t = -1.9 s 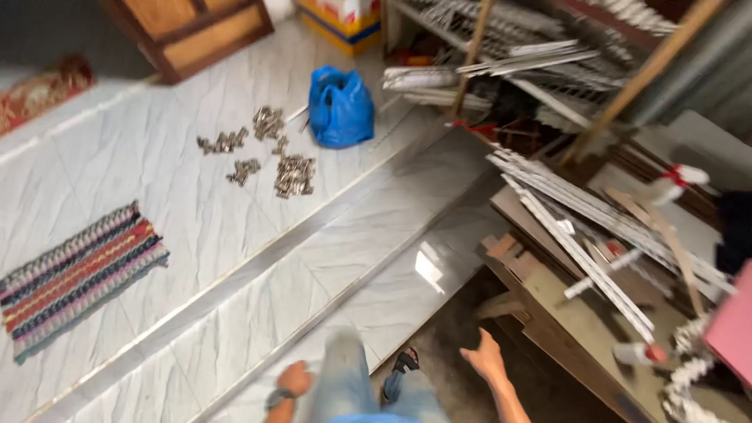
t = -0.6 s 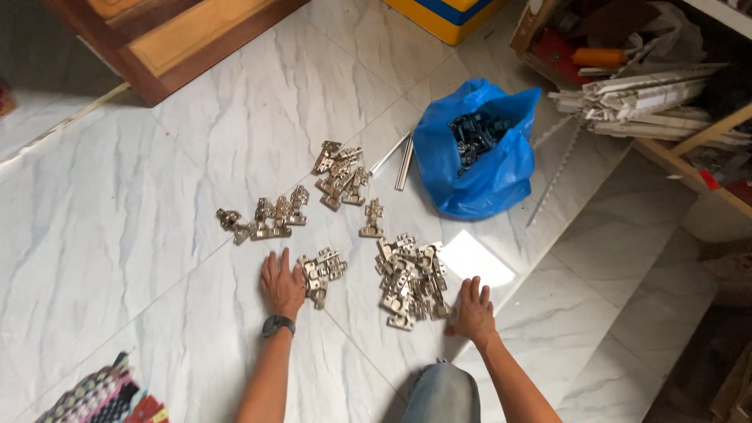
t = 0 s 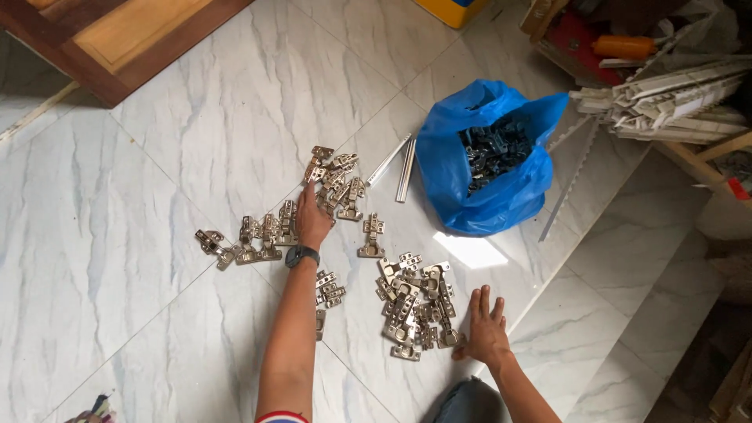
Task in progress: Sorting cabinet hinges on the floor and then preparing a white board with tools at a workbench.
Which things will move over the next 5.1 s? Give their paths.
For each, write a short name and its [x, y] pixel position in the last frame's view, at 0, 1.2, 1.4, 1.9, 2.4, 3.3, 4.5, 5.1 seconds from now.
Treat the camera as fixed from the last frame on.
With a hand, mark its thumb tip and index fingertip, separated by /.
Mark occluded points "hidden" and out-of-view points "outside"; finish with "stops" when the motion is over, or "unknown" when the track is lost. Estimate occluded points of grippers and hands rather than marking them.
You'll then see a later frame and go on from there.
bunch of metal cabinet hinges: [337, 194] [345, 205] [345, 210] [350, 224] [350, 224] [350, 224] [349, 234] [343, 239]
left hand: [322, 208]/[310, 179] [360, 223]/[325, 191] [359, 229]/[326, 198] [326, 183]/[319, 165] [316, 216]/[318, 213] [337, 259]/[331, 256] [285, 300]/[276, 280] [285, 300]/[276, 279]
right hand: [457, 359]/[478, 290] [455, 363]/[478, 291] [454, 363]/[478, 291] [454, 358]/[478, 287] [455, 356]/[478, 285] [453, 363]/[476, 290] [366, 255]/[375, 251] [352, 258]/[368, 256]

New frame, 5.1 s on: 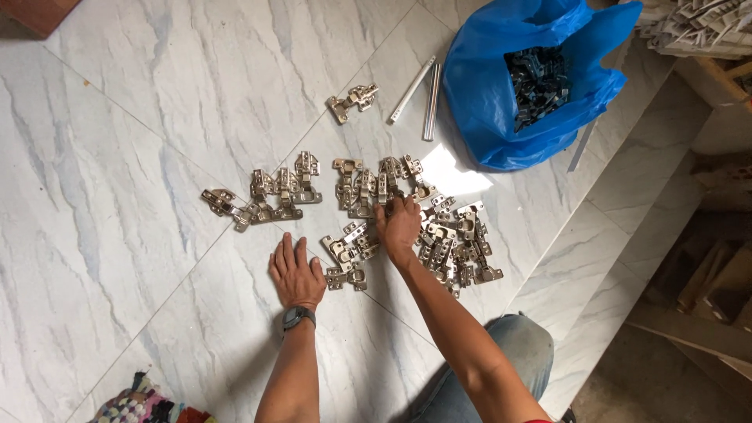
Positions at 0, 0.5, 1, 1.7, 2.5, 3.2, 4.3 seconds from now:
bunch of metal cabinet hinges: [378, 190] [387, 184] [387, 179] [397, 189] [399, 167] [451, 245] [383, 174]
right hand: [378, 206]/[394, 204] [363, 199]/[394, 179] [359, 203]/[374, 178] [379, 209]/[398, 186] [385, 163]/[404, 149] [459, 228]/[449, 223] [362, 202]/[375, 170]

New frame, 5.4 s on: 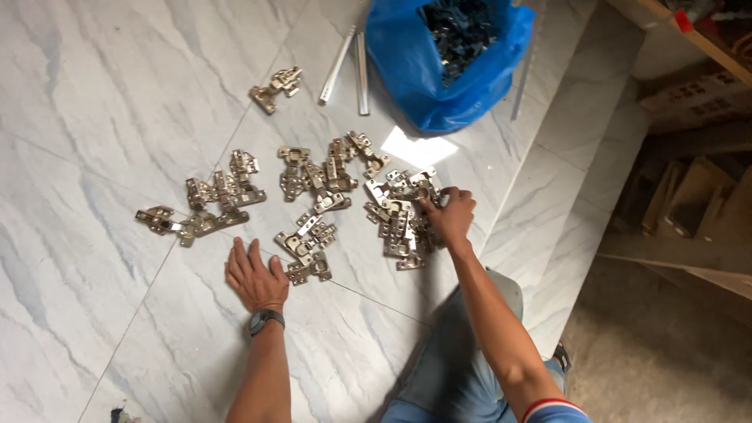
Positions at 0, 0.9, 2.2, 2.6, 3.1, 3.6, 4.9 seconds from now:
handful of metal cabinet hinges: [398, 226] [412, 238] [387, 321] [384, 322] [397, 314] outside outside
metal cabinet hinge: hidden [421, 216] [423, 223] [448, 265] [677, 365] outside outside
small stack of metal hinges: [432, 217] [437, 256] [376, 267] [376, 267] [376, 267] hidden hidden
left hand: [274, 255]/[255, 239] [414, 258]/[393, 217] [385, 328]/[361, 321] [385, 318]/[357, 313] [389, 313]/[378, 316] outside outside
right hand: [421, 200]/[445, 192] [443, 248]/[447, 250] [419, 222]/[425, 193] [446, 264]/[453, 235] [701, 350]/[653, 305] outside outside

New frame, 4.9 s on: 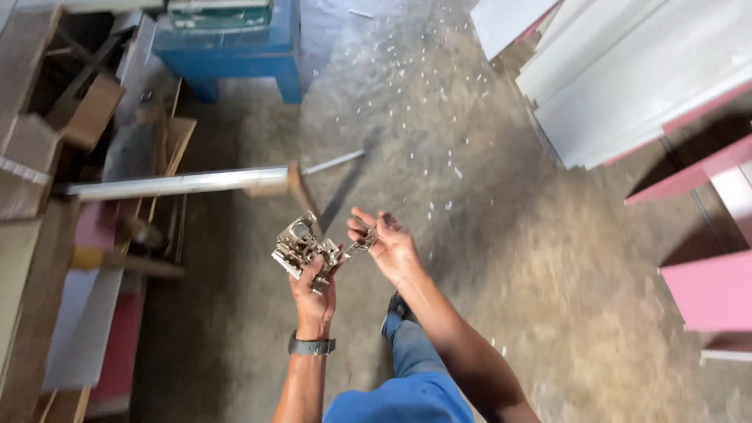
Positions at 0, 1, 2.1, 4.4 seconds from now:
handful of metal cabinet hinges: [305, 250] outside outside [484, 306]
metal cabinet hinge: [370, 235] outside outside [266, 323]
left hand: [319, 259]/[308, 238] outside outside [476, 304]/[478, 311]
right hand: [378, 221]/[376, 217] outside outside [262, 312]/[270, 324]

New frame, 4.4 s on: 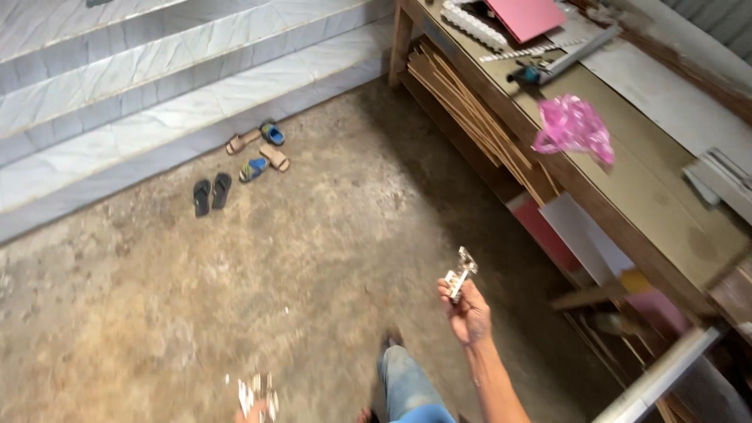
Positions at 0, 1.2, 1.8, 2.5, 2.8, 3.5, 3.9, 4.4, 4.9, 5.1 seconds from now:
handful of metal cabinet hinges: [256, 397] [242, 19] outside outside outside stops
metal cabinet hinge: [459, 275] outside outside outside outside outside outside outside outside outside
left hand: [264, 401]/[260, 394] [249, 48]/[244, 46] outside outside outside outside outside outside outside outside
right hand: [468, 283]/[455, 278] outside outside outside outside outside outside outside outside outside

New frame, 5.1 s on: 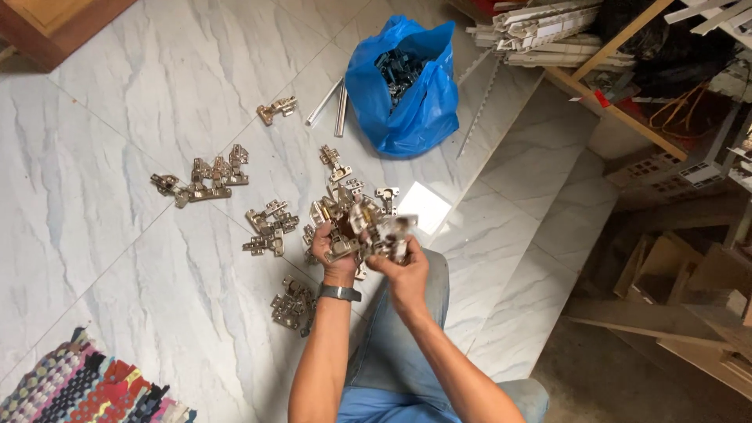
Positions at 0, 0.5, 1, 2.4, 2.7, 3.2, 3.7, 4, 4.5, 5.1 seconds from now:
bunch of metal cabinet hinges: [340, 226] [360, 241] [365, 270] [356, 270] [339, 282] [304, 254] [283, 174] [263, 160] [261, 168] [261, 168]
metal cabinet hinge: [394, 237] [417, 235] [406, 259] hidden hidden hidden hidden hidden hidden hidden
metal cabinet hinge: [387, 200] [387, 200] [387, 200] [387, 200] [387, 200] [387, 200] [387, 200] [387, 200] [395, 207] [389, 240]
metal cabinet hinge: [335, 163] [335, 163] [335, 163] [335, 163] [335, 163] [335, 163] [335, 163] [335, 163] [336, 158] [313, 187]
metal cabinet hinge: [349, 189] [349, 189] [349, 189] [349, 189] [349, 189] [349, 189] [349, 189] [349, 189] [356, 186] [332, 209]
left hand: [326, 224]/[341, 209] [339, 239]/[354, 209] [362, 270]/[374, 271] [354, 283]/[358, 258] [346, 293]/[345, 266] [308, 255]/[316, 255] [295, 174]/[289, 173] [270, 182]/[257, 159] [362, 194]/[350, 153] [328, 215]/[327, 198]
right hand: [371, 255]/[385, 234] [409, 253]/[408, 244] [404, 278]/[394, 264] [364, 297]/[370, 275] [356, 314]/[362, 258] [338, 243]/[332, 230] [357, 237]/[356, 222] [323, 215]/[327, 194] [387, 220]/[401, 213] [375, 247]/[375, 252]

